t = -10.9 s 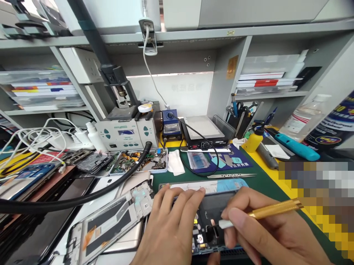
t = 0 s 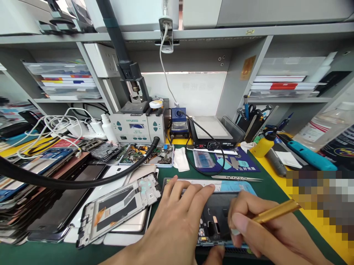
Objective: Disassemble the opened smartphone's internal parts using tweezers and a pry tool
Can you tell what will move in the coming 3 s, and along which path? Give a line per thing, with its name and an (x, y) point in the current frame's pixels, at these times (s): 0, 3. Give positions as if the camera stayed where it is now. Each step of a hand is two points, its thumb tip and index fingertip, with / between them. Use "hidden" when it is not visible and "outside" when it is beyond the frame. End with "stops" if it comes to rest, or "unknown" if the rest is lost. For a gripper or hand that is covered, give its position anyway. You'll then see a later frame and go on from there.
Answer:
gold-handled pry tool: (267, 216) (255, 219)
left hand: (208, 246)/(214, 190) (200, 243)/(211, 196)
right hand: (231, 210)/(241, 243) (213, 221)/(223, 243)

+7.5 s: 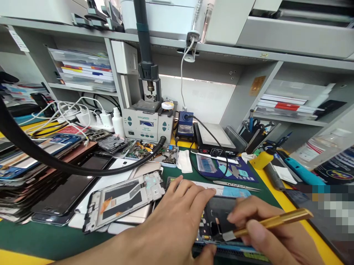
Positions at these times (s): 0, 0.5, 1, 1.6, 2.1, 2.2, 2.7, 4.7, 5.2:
gold-handled pry tool: (267, 224) (272, 233) (264, 231) (269, 234) (273, 238) (280, 241) (282, 250) (260, 155) (241, 184)
left hand: (208, 246)/(215, 194) (208, 249)/(215, 198) (207, 246)/(214, 197) (207, 246)/(212, 195) (205, 249)/(213, 194) (204, 247)/(215, 194) (199, 239)/(211, 193) unknown
right hand: (241, 218)/(229, 223) (260, 233)/(256, 235) (251, 236)/(244, 235) unknown

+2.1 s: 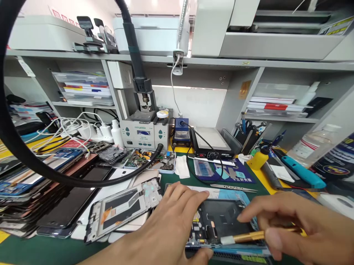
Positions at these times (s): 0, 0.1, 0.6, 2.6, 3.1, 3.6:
gold-handled pry tool: (257, 236) (261, 238) (263, 247) (249, 157) (234, 186) (234, 186)
left hand: (201, 253)/(208, 198) (200, 251)/(209, 198) (195, 244)/(206, 197) unknown
right hand: (262, 224)/(239, 213) (260, 201)/(239, 212) (272, 244)/(239, 225) (238, 166)/(240, 167) (239, 183)/(240, 182) (248, 187)/(252, 189)

